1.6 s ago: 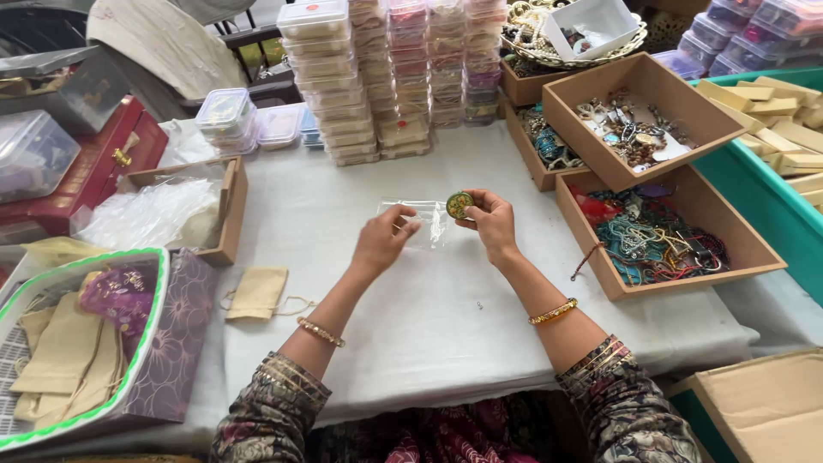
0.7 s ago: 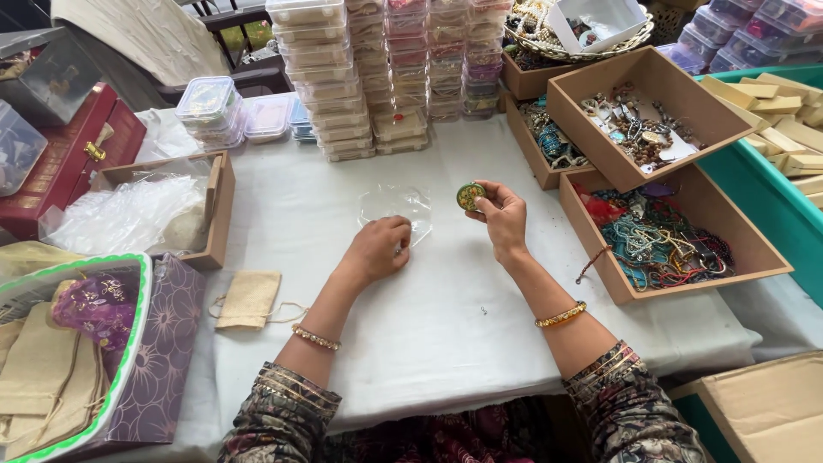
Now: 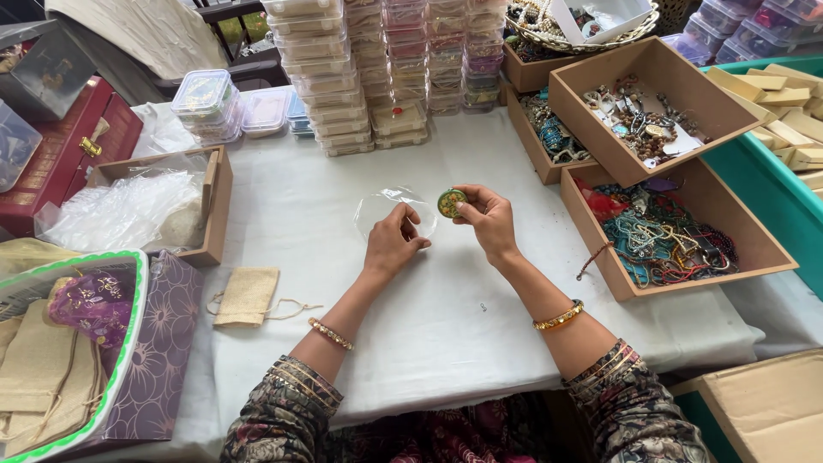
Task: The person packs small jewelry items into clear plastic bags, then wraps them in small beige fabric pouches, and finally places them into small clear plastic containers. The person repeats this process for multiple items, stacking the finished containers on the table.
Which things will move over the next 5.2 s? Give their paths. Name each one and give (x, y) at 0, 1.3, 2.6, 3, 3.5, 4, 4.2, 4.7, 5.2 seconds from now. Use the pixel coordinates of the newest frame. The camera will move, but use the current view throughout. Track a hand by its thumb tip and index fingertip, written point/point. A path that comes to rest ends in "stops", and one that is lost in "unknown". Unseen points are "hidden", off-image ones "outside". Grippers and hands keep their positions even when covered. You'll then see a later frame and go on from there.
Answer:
round green and gold jewelry piece: (451, 203) (436, 234) (422, 251) (421, 248) (391, 224) (404, 231) (409, 235) (424, 243) (427, 231)
small clear plastic bag: (395, 215) (386, 224) (395, 233) (394, 222) (396, 233) (399, 218) (412, 234) (415, 249) (423, 222)
left hand: (430, 243)/(415, 227) (416, 249)/(421, 225) (424, 236)/(427, 218) (421, 233)/(423, 214) (403, 223)/(413, 203) (404, 245)/(402, 243) (421, 225)/(419, 225) (416, 226)/(391, 177) (411, 214)/(406, 207)
right hand: (458, 202)/(454, 188) (441, 236)/(433, 229) (439, 240)/(440, 238) (453, 247)/(428, 237) (459, 236)/(442, 228) (459, 245)/(443, 208) (450, 222)/(452, 195) (442, 237)/(444, 196) (445, 225)/(444, 222)

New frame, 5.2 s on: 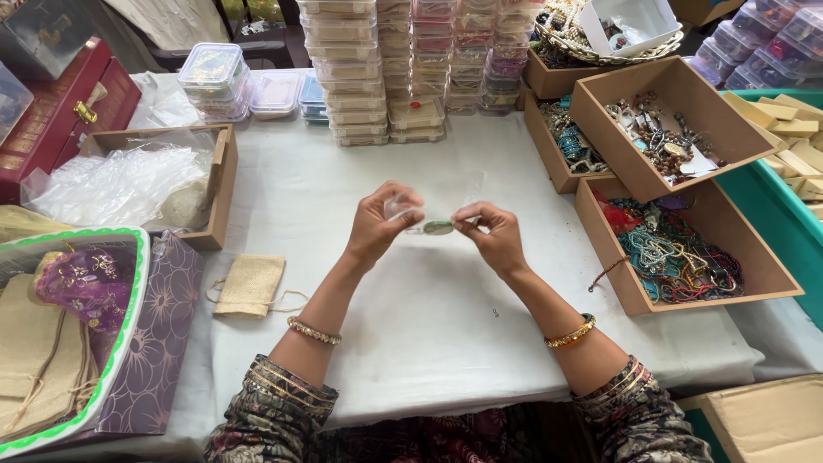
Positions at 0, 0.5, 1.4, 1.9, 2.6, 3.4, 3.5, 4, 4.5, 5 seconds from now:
round green and gold jewelry piece: (437, 228) (442, 235) (433, 197) (434, 227) (429, 228) (439, 232) (442, 232) (447, 223) (432, 235) (447, 239)
small clear plastic bag: (435, 219) (441, 252) (428, 202) (433, 231) (430, 229) (441, 232) (440, 227) (446, 217) (432, 224) (441, 214)
left hand: (424, 210)/(419, 202) (412, 240)/(419, 236) (408, 218)/(415, 214) (408, 231)/(404, 232) (398, 228)/(404, 197) (421, 228)/(431, 224) (423, 226)/(434, 219) (431, 224)/(433, 210) (424, 209)/(419, 203) (436, 221)/(430, 202)
right hand: (454, 224)/(455, 220) (464, 234)/(464, 232) (465, 226)/(465, 225) (464, 233)/(465, 233) (451, 253)/(452, 231) (449, 249)/(446, 212) (453, 235)/(454, 220) (462, 224)/(460, 220) (449, 238)/(457, 198) (460, 225)/(459, 224)

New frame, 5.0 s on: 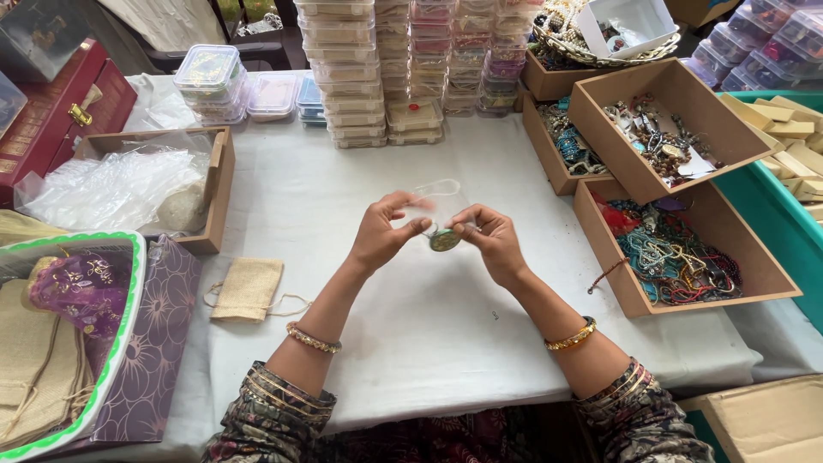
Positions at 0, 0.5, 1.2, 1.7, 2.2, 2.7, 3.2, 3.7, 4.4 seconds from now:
round green and gold jewelry piece: (444, 239) (426, 241) (429, 244) (425, 236) (426, 238) (425, 243) (426, 244) (429, 240) (433, 235)
small clear plastic bag: (437, 215) (431, 226) (432, 226) (432, 218) (434, 220) (432, 224) (427, 217) (438, 229) (433, 234)
left hand: (432, 222)/(426, 202) (436, 217)/(431, 214) (435, 221)/(431, 200) (432, 216)/(426, 219) (432, 218)/(423, 224) (430, 221)/(421, 227) (424, 210)/(413, 217) (429, 237)/(427, 238) (421, 257)/(416, 248)
right hand: (457, 225)/(455, 225) (448, 231)/(446, 229) (451, 225)/(448, 217) (450, 226)/(449, 220) (455, 221)/(456, 219) (445, 235)/(449, 217) (440, 251)/(438, 222) (457, 223)/(455, 222) (445, 257)/(443, 250)

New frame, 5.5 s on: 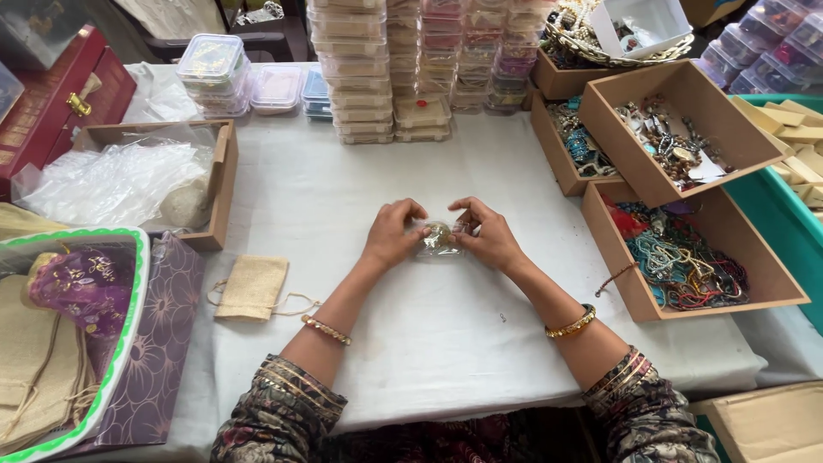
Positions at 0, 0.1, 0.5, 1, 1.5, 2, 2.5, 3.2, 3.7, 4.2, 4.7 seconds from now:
round green and gold jewelry piece: (437, 237) (433, 235) (447, 237) (435, 217) (439, 218) (434, 219) (435, 225) (429, 236) (436, 241) stops
small clear plastic bag: (438, 239) (435, 237) (447, 236) (435, 208) (436, 210) (434, 213) (431, 217) (429, 232) (429, 237) (437, 227) (431, 232)
left hand: (425, 229)/(420, 215) (427, 226)/(422, 214) (431, 217)/(436, 204) (427, 214)/(425, 198) (431, 216)/(435, 200) (431, 217)/(435, 203) (433, 214)/(430, 203) (434, 209)/(430, 212) outside unknown
right hand: (450, 238)/(451, 211) (447, 240)/(445, 208) (460, 233)/(452, 229) (450, 218)/(453, 199) (451, 216)/(455, 197) (445, 214)/(460, 182) (445, 223)/(445, 216) (433, 232)/(430, 220) (442, 239)/(439, 226) (447, 228)/(447, 216) (444, 235)/(441, 223)

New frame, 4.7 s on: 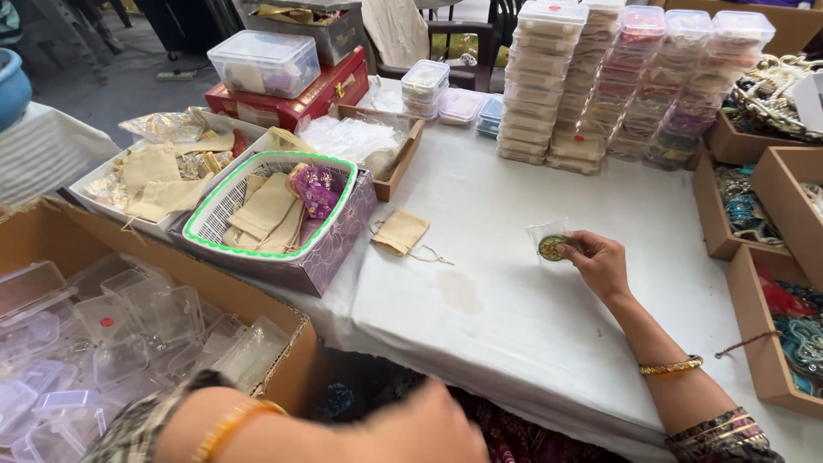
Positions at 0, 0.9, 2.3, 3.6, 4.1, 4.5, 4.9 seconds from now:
round green and gold jewelry piece: (553, 247) (554, 255) (549, 258) (562, 232) (551, 247) (551, 253) (541, 261)
small clear plastic bag: (549, 242) (550, 249) (546, 252) (558, 226) (548, 244) (549, 252) (541, 261)
small beige drawstring pouch: (400, 233) (400, 233) (400, 233) (496, 241) (519, 240) (523, 241) (513, 222)
right hand: (561, 248)/(561, 237) (562, 255)/(562, 245) (556, 257)/(555, 249) (570, 228)/(581, 214) (554, 243)/(556, 235) (553, 246)/(552, 241) (544, 254)/(542, 246)

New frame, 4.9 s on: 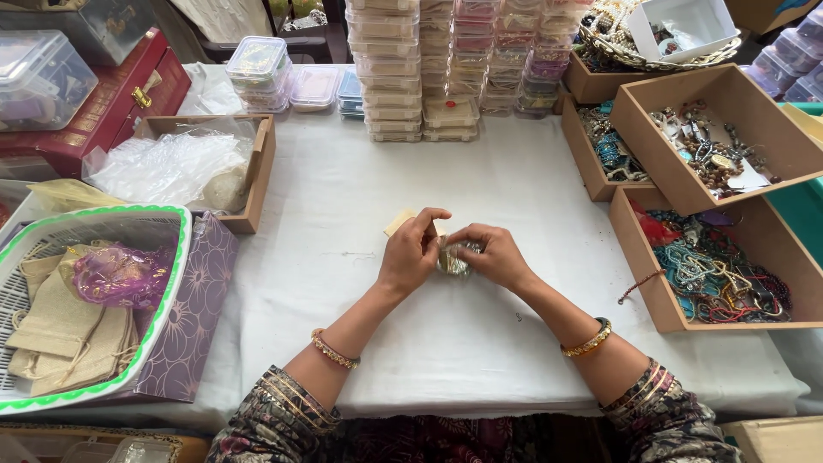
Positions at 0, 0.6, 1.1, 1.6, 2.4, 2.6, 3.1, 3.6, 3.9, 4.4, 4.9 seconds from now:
round green and gold jewelry piece: (453, 260) (459, 250) (455, 251) (451, 248) (456, 239) (455, 243) (446, 257) (449, 253) (449, 251) (433, 230) hidden
small clear plastic bag: (453, 260) (460, 252) (457, 252) (452, 248) (457, 239) (456, 243) (447, 256) (450, 253) (450, 250) (434, 229) (456, 231)
small beige drawstring pouch: (411, 230) (412, 235) (430, 245) (430, 249) (426, 245) (428, 248) (434, 261) (438, 256) (439, 253) (428, 239) (449, 245)
left hand: (437, 240)/(445, 216) (446, 246)/(465, 228) (446, 273)/(447, 202) (446, 269)/(452, 202) (450, 248)/(455, 211) (454, 249)/(458, 210) (447, 293)/(463, 225) (452, 269)/(451, 251) (459, 267)/(462, 247) (456, 250)/(456, 228) (442, 241)/(452, 225)
right hand: (454, 251)/(449, 243) (456, 240)/(457, 233) (455, 243)/(459, 220) (453, 250)/(452, 225) (451, 247)/(457, 223) (451, 249)/(456, 222) (458, 258)/(450, 263) (449, 256)/(455, 237) (451, 250)/(462, 230) (439, 272)/(442, 232) (460, 238)/(468, 222)

